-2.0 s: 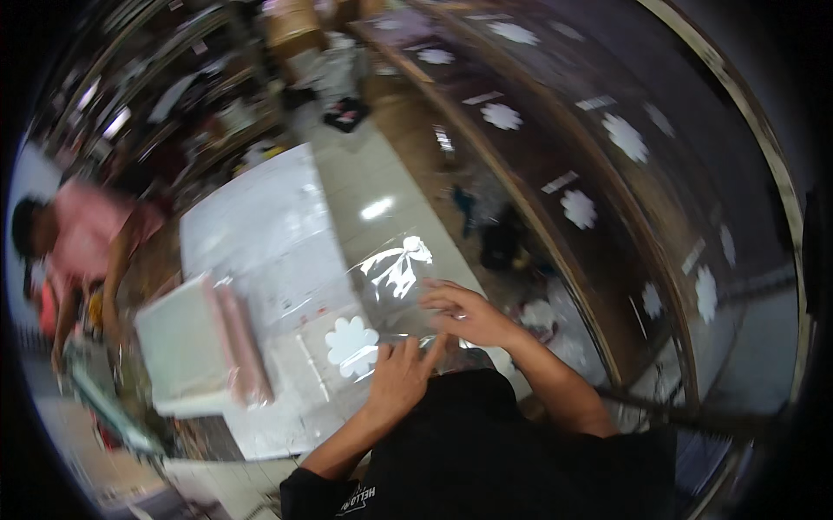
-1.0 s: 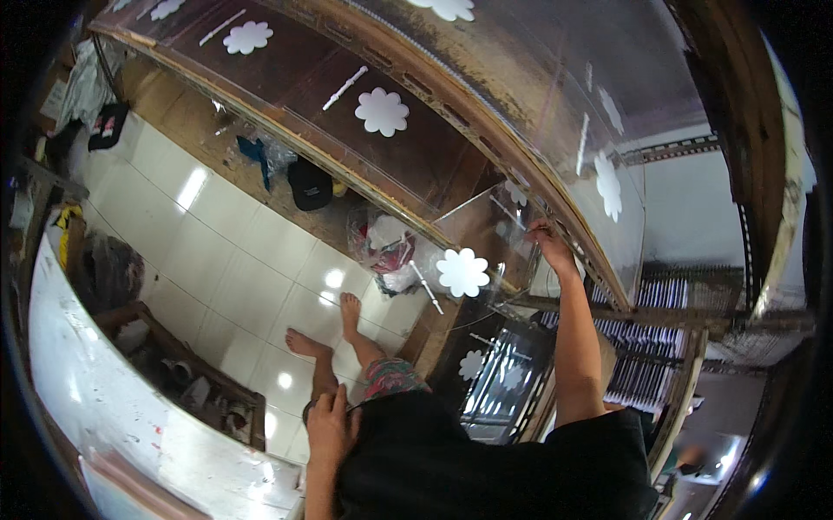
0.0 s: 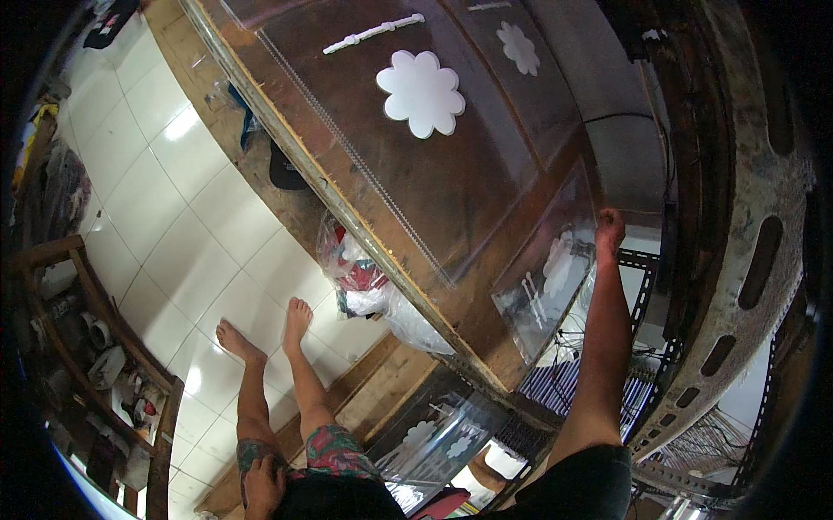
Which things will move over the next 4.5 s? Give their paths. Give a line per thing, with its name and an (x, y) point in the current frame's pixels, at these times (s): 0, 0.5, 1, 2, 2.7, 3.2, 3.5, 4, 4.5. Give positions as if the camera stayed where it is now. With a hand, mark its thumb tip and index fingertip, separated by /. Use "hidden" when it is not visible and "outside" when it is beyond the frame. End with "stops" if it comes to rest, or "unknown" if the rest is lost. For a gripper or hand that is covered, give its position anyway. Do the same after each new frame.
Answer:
left hand: (280, 472)/(271, 459) (286, 473)/(275, 460) (291, 463)/(276, 443) unknown
right hand: (606, 215)/(604, 212) (592, 207)/(590, 203) (436, 307)/(429, 304) (225, 376)/(220, 362) (249, 384)/(249, 371) (249, 381)/(248, 368) (258, 395)/(257, 384) (210, 429)/(208, 410) unknown

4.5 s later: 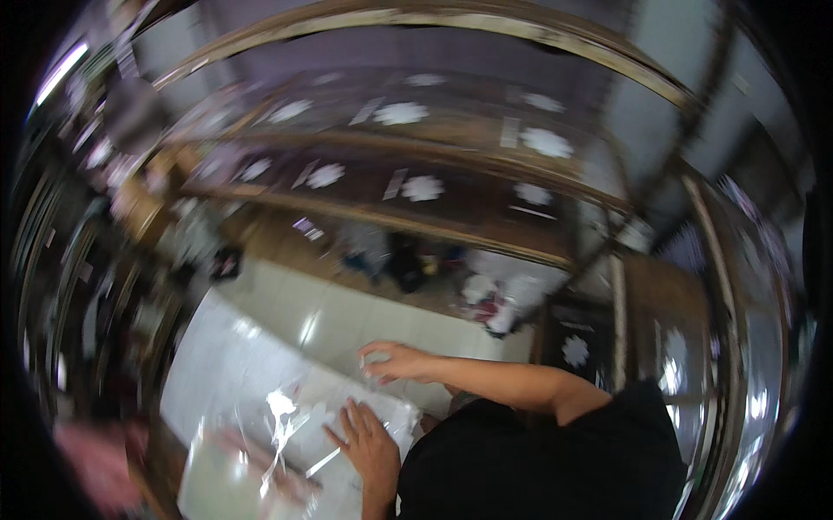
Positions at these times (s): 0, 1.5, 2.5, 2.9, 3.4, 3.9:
clear plastic bag with white flower print: (319, 429) (745, 259) (740, 277) (743, 273) (744, 269) (754, 258)
left hand: (375, 426)/(361, 406) (499, 360)/(499, 344) (489, 362)/(486, 351) (488, 364)/(484, 353) (486, 372)/(481, 361) (485, 380)/(482, 368)
right hand: (365, 370)/(357, 360) (786, 267)/(784, 261) (774, 283)/(773, 283) (777, 284)/(777, 284) (773, 276)/(772, 277) (778, 223)/(778, 226)

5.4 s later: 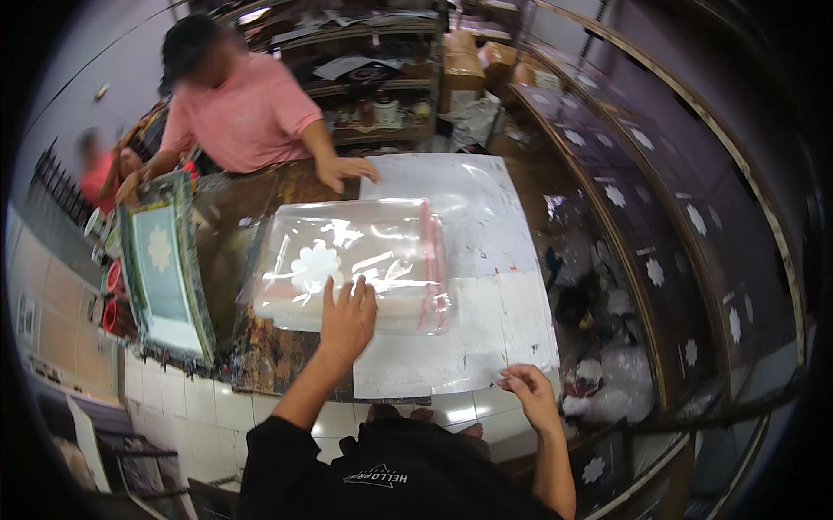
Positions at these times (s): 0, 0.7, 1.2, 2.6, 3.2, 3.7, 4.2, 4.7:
clear plastic bag with white flower print: (325, 266) (524, 343) (697, 510) hidden hidden hidden hidden hidden
left hand: (372, 309)/(370, 286) (547, 473)/(563, 452) unknown
right hand: (513, 379)/(509, 368) (611, 350)/(605, 339) unknown

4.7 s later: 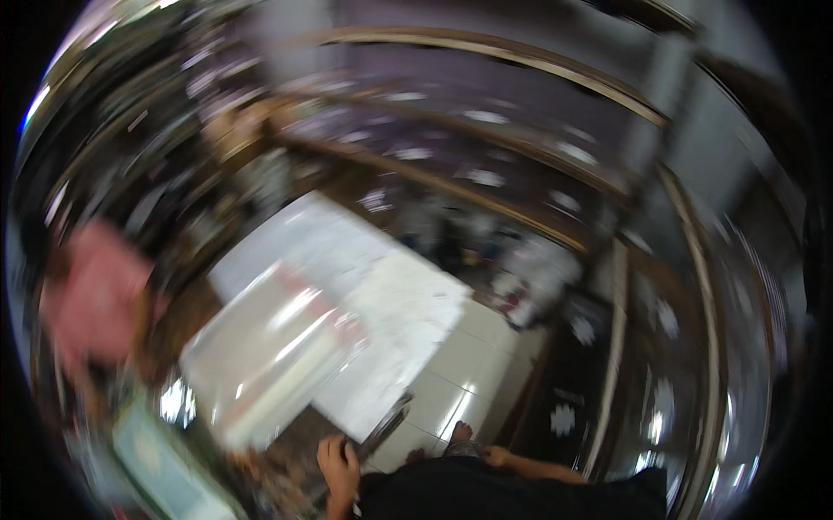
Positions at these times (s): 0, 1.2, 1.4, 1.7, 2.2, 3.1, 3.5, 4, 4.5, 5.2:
clear plastic bag with white flower print: hidden (172, 436) (172, 436) (190, 416) (295, 407) (473, 375) (732, 341) (728, 407) stops
left hand: (349, 447)/(342, 439) (355, 436)/(350, 431) (336, 440)/(320, 432) (259, 427)/(224, 408) (360, 417)/(353, 392) (477, 440)/(474, 398) (478, 416)/(476, 381) (483, 431)/(487, 414) (478, 434)/(480, 418) (473, 439)/(476, 423)
right hand: (479, 452)/(480, 449) (480, 421)/(478, 420) (490, 424)/(489, 420) (490, 428)/(491, 426) (457, 387)/(444, 378) (499, 309)/(486, 291) (773, 291)/(767, 276) (772, 421)/(773, 414) (767, 427)/(767, 420) (768, 418)/(765, 418)

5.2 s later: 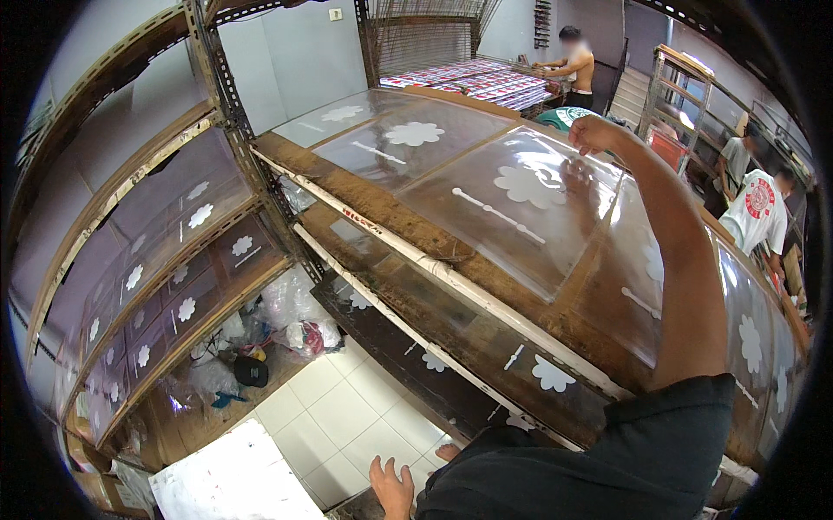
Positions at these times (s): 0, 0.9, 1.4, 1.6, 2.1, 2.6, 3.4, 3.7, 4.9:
clear plastic bag with white flower print: (523, 195) (521, 189) hidden hidden hidden hidden hidden hidden (501, 178)
clear plastic bag with white flower print: hidden hidden hidden hidden hidden hidden outside outside (595, 316)
left hand: (407, 468)/(392, 460) (419, 479)/(404, 472) (418, 490)/(402, 484) (411, 513)/(396, 511) outside unknown
right hand: (577, 139)/(574, 143) (580, 148)/(576, 150) (511, 78)/(508, 80) (358, 124)/(344, 124) (334, 504)/(328, 501) (424, 496)/(420, 496) outside/(354, 512) (379, 502)/(367, 492) (693, 194)/(677, 173)

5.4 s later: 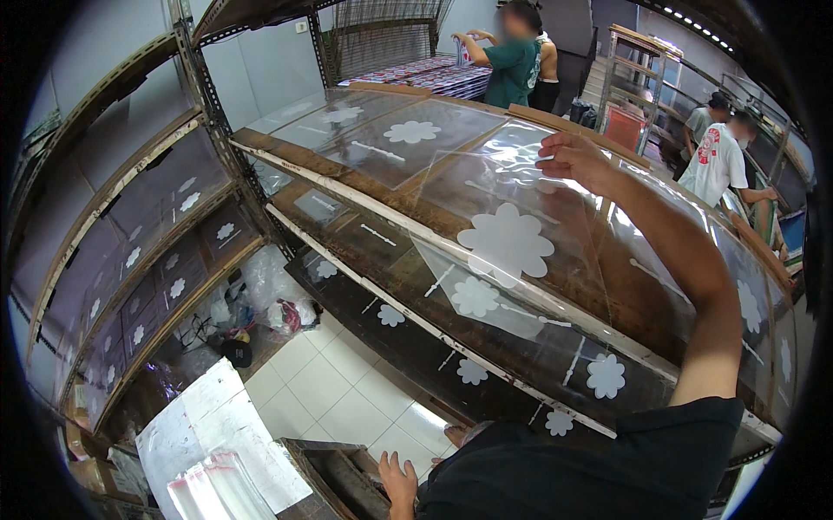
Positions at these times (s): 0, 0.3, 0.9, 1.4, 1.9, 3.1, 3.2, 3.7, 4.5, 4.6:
clear plastic bag with white flower print: (505, 247) (521, 206) (537, 184) (536, 184) (678, 260) stops
clear plastic bag with white flower print: hidden hidden hidden hidden hidden outside outside outside (493, 353) (596, 298)
left hand: (408, 463)/(395, 454) (411, 467)/(397, 459) (415, 474)/(403, 467) (417, 475)/(405, 468) (412, 476)/(399, 469) outside outside (344, 483)/(317, 476) outside outside
right hand: (554, 154)/(544, 143) (580, 110)/(573, 102) (605, 146)/(600, 138) (601, 141)/(598, 133) (583, 109)/(584, 103) (353, 451)/(346, 450) (357, 450)/(350, 449) (325, 483)/(310, 467) (511, 94)/(447, 52) (650, 87)/(609, 52)

